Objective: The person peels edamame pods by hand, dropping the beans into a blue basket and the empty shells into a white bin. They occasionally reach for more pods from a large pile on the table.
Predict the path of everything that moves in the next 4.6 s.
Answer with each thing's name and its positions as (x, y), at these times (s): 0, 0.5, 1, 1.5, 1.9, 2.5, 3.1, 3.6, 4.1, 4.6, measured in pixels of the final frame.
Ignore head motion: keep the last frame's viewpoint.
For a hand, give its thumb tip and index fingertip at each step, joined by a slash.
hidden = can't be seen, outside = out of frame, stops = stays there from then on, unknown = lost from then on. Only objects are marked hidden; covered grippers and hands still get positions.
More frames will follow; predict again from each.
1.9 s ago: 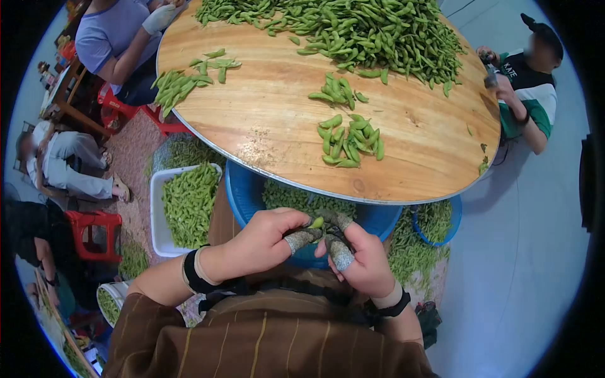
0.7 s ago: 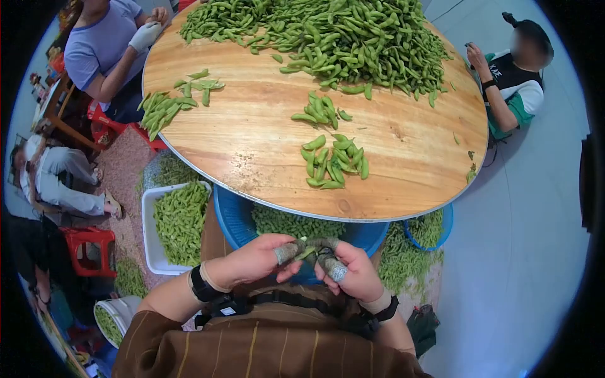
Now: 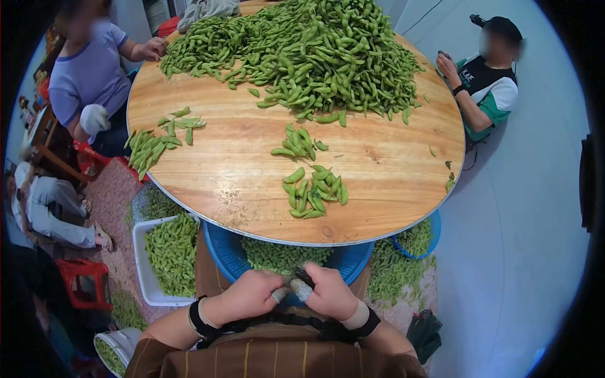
green edamame pod: (343, 195) (343, 195) (343, 195) (335, 216) (311, 245) (317, 258) (302, 263) (299, 277) (293, 278) (289, 272)
left hand: (281, 292)/(284, 287) (281, 302)/(289, 295) (198, 269)/(191, 267) (282, 271)/(284, 259) (304, 268)/(314, 266) (308, 271)/(310, 266) (290, 272)/(292, 264) (291, 281)/(297, 280) (287, 283)/(289, 284) (277, 282)/(281, 272)
right hand: (296, 285)/(302, 276) (294, 294)/(296, 277) (336, 227)/(340, 219) (338, 206)/(345, 192) (330, 269)/(326, 249) (330, 276)/(319, 254) (315, 278)/(304, 267) (312, 289)/(319, 275) (299, 272)/(306, 274) (313, 276)/(319, 266)

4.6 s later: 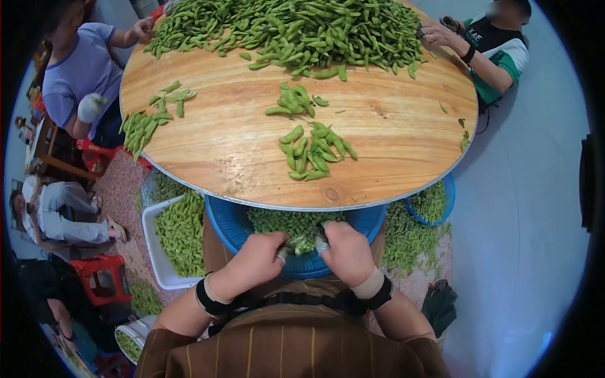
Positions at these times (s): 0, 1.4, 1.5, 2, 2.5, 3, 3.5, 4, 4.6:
green edamame pod: hidden (307, 225) (305, 227) (307, 232) (300, 240) (303, 242) (299, 251) (252, 232) hidden
left hand: (282, 254)/(286, 243) (294, 237)/(302, 242) (293, 243)/(300, 243) (288, 249)/(292, 236) (302, 248)/(300, 246) (296, 251)/(302, 250) (287, 263)/(291, 255) (244, 249)/(243, 247) (270, 231)/(272, 212)
right hand: (321, 245)/(326, 235) (325, 253)/(322, 229) (322, 257)/(317, 235) (323, 246)/(310, 223) (315, 258)/(301, 247) (314, 249)/(309, 234) (310, 253)/(312, 240) (322, 251)/(325, 240) (337, 197)/(337, 178)

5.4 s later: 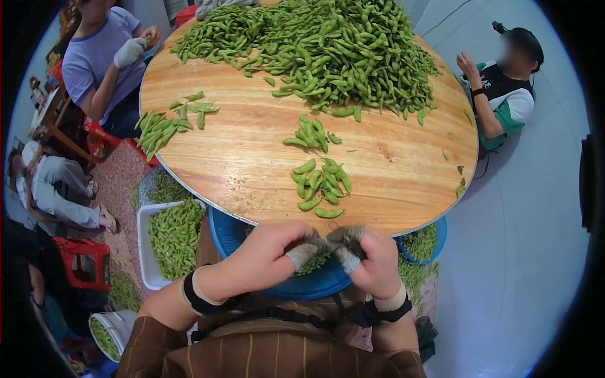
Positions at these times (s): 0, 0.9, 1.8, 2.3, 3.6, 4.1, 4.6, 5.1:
green edamame pod: (326, 243) (309, 251) (298, 246) hidden hidden hidden hidden hidden
green edamame pod: (329, 214) (329, 214) (329, 214) (331, 208) (301, 260) (298, 265) (292, 263) (284, 264)
left hand: (306, 249)/(314, 239) (294, 266)/(305, 251) (282, 245)/(288, 259) (200, 252)/(198, 244) (295, 272)/(299, 275) (292, 265)/(289, 264) (276, 270)/(293, 264) (270, 268)/(283, 256)
right hand: (343, 253)/(337, 232) (324, 279)/(313, 254) (314, 278)/(313, 261) (329, 235)/(331, 215) (313, 286)/(299, 275) (308, 279)/(299, 268) (299, 272)/(306, 260) (308, 272)/(312, 265)

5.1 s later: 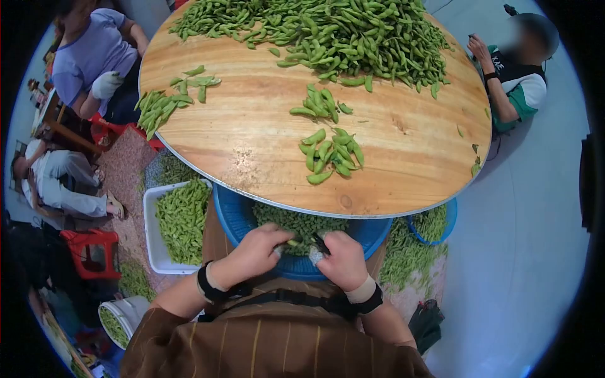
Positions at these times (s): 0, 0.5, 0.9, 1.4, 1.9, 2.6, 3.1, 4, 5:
green edamame pod: (292, 243) (267, 232) hidden hidden hidden hidden hidden hidden hidden
green edamame pod: (320, 177) (320, 177) (315, 177) (303, 230) (299, 240) (290, 235) (286, 228) hidden (299, 240)
left hand: (277, 247)/(291, 235) (254, 236)/(272, 217) (184, 234)/(196, 211) (295, 245)/(302, 247) (283, 249)/(289, 239) (284, 244)/(289, 247) (271, 229)/(281, 239) (324, 219)/(327, 227) (294, 249)/(287, 258)
right hand: (318, 252)/(322, 244) (321, 237)/(326, 227) (322, 199)/(326, 186) (314, 245)/(310, 230) (311, 255)/(302, 241) (303, 256)/(291, 232) (303, 260)/(288, 239) (335, 229)/(323, 221) (301, 238)/(296, 243)

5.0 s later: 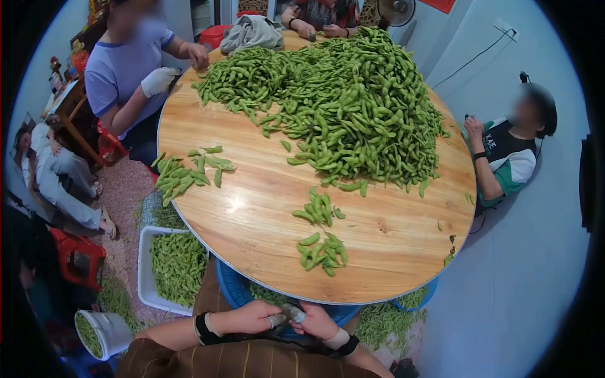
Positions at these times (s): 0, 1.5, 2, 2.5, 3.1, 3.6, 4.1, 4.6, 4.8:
green edamame pod: hidden (330, 284) (318, 304) (311, 311) (294, 317) (293, 310) (292, 324) (293, 335) (291, 330)
left hand: (283, 319)/(275, 324) (282, 307)/(291, 301) (308, 320)/(320, 314) (300, 318)/(299, 319) (290, 330)/(287, 326) (284, 324)/(296, 319) (279, 332)/(288, 332) (278, 338)/(281, 344) (280, 333)/(285, 339)
right hand: (289, 310)/(284, 313) (332, 297)/(344, 282) (330, 327)/(329, 307) (320, 323)/(310, 314) (306, 327)/(294, 322) (300, 325)/(309, 316) (303, 329)/(308, 316) (298, 333)/(302, 332) (298, 322)/(295, 321)

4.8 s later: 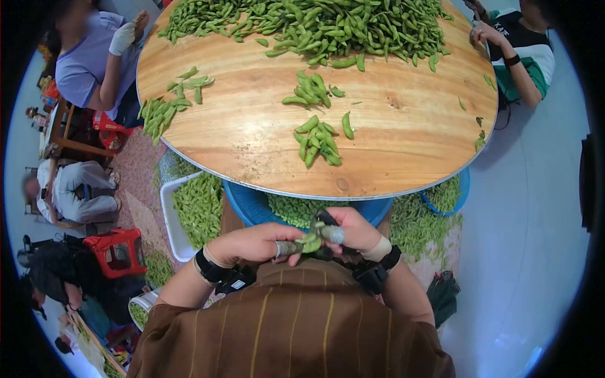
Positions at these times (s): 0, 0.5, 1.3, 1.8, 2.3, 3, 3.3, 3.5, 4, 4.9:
green edamame pod: (309, 243) (308, 237) (303, 237) (302, 219) hidden hidden hidden hidden hidden hidden
green edamame pod: (333, 160) (333, 160) (333, 160) (333, 160) (336, 154) (350, 203) (355, 194) (352, 220) (333, 203) (323, 212)
left hand: (297, 249)/(303, 255) (300, 239)/(300, 241) (288, 246)/(301, 251) (292, 244)/(301, 247) (185, 217)/(182, 212) (348, 187)/(351, 216) (347, 209)/(355, 210) (343, 230)/(351, 230) (319, 219)/(327, 214) (309, 225)/(313, 211)
right hand: (317, 232)/(314, 231) (314, 235)/(322, 228) (307, 241)/(316, 228) (320, 233)/(320, 222) (341, 161)/(340, 144) (366, 199)/(366, 189) (348, 247)/(349, 234) (365, 219)/(361, 211) (348, 234)/(340, 204) (336, 227)/(323, 209)

